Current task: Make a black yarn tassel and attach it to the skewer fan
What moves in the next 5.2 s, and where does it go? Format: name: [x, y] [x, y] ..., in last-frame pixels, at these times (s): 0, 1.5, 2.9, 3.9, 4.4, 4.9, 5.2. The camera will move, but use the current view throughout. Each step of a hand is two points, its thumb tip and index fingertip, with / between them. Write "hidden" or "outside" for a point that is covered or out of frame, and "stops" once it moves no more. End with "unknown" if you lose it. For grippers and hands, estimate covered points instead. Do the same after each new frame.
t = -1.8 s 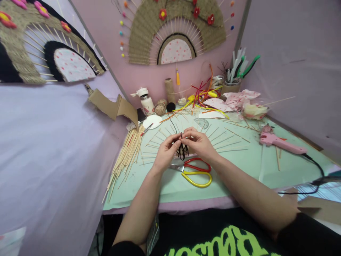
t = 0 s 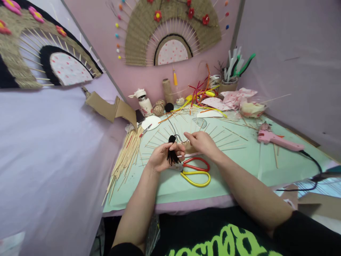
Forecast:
black yarn tassel: [172, 150] [174, 138] [177, 149] [173, 150] [174, 151] [175, 151] [180, 141]
left hand: [174, 144]/[170, 151] [171, 143]/[171, 139] [180, 140]/[181, 139] [176, 137]/[176, 145] [180, 141]/[178, 149] [180, 141]/[180, 150] [178, 141]/[179, 145]
right hand: [184, 132]/[192, 144] [184, 134]/[184, 133] [181, 136]/[182, 139] [179, 139]/[178, 140] [178, 143]/[175, 138] [178, 144]/[178, 142] [183, 134]/[182, 133]

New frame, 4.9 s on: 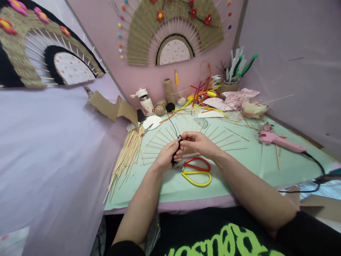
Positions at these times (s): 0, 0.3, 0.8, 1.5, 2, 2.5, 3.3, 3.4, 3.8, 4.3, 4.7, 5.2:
black yarn tassel: [176, 151] [181, 141] [179, 148] [180, 144] [179, 150] [177, 148] [179, 144] [179, 143] [177, 148] [178, 149] [184, 140] [180, 149]
left hand: [182, 141]/[181, 149] [179, 140]/[180, 145] [182, 141]/[178, 140] [169, 135]/[171, 136] [178, 137]/[184, 143] [178, 137]/[178, 145] [180, 139]/[182, 143] [180, 140]/[181, 147] [177, 140]/[177, 149] [180, 143]/[182, 142] [183, 140]/[183, 149] [175, 136]/[177, 138]
right hand: [180, 143]/[179, 142] [185, 134]/[183, 133] [181, 139]/[181, 140] [182, 139]/[183, 141] [181, 142]/[181, 144] [179, 143]/[176, 138] [181, 140]/[183, 142] [181, 140]/[183, 143] [180, 142]/[176, 138] [178, 147]/[177, 145] [186, 132]/[186, 134] [179, 141]/[180, 142]

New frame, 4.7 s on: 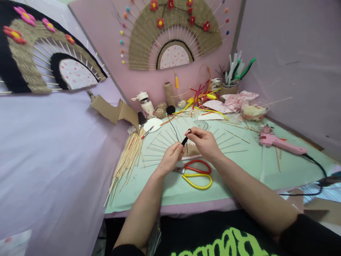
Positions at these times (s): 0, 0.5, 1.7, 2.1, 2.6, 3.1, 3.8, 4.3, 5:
black yarn tassel: [184, 142] [180, 151] [174, 151] [175, 152] [175, 150] [177, 149] [178, 148] [179, 146] [179, 145]
left hand: [183, 143]/[183, 152] [176, 139]/[177, 140] [174, 141]/[173, 150] [179, 141]/[177, 149] [178, 142]/[177, 150] [178, 141]/[178, 150] [181, 148]/[181, 137] [179, 146]/[183, 143] [178, 145]/[180, 149]
right hand: [186, 135]/[186, 137] [179, 144]/[180, 144] [186, 134]/[185, 133] [176, 144]/[174, 141] [178, 144]/[175, 143] [180, 142]/[179, 143] stops

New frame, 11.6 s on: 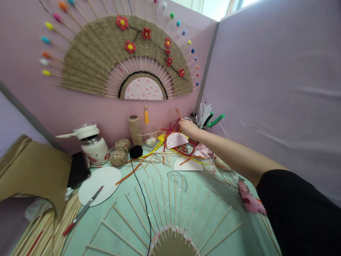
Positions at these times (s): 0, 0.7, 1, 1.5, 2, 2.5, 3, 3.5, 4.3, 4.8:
black yarn tassel: hidden hidden hidden hidden hidden outside outside outside [109, 243] [107, 238]
black bottle cap: hidden hidden hidden hidden hidden [180, 231] outside outside hidden hidden

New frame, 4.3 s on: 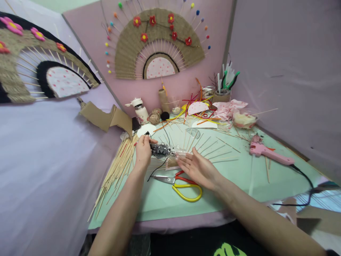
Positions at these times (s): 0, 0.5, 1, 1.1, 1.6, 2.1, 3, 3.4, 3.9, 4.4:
black yarn tassel: [148, 137] [147, 137] [149, 138] [149, 136] [150, 134] [151, 140] [145, 148] [143, 149] [144, 150] hidden
clear bottle of dark beads: [163, 151] [163, 152] [164, 154] [164, 153] [165, 152] [166, 155] [159, 150] [155, 146] [155, 145] hidden
left hand: [147, 135]/[151, 141] [148, 136]/[151, 141] [148, 137]/[153, 143] [149, 136]/[153, 142] [150, 134]/[155, 141] [151, 140]/[155, 145] [148, 145]/[146, 148] stops
right hand: [191, 146]/[183, 152] [192, 149]/[182, 152] [192, 150]/[181, 153] [192, 149]/[182, 153] [192, 150]/[180, 154] [189, 165]/[183, 153] [178, 137]/[172, 130] [162, 134]/[148, 130] [157, 134]/[144, 123] [179, 130]/[178, 136]

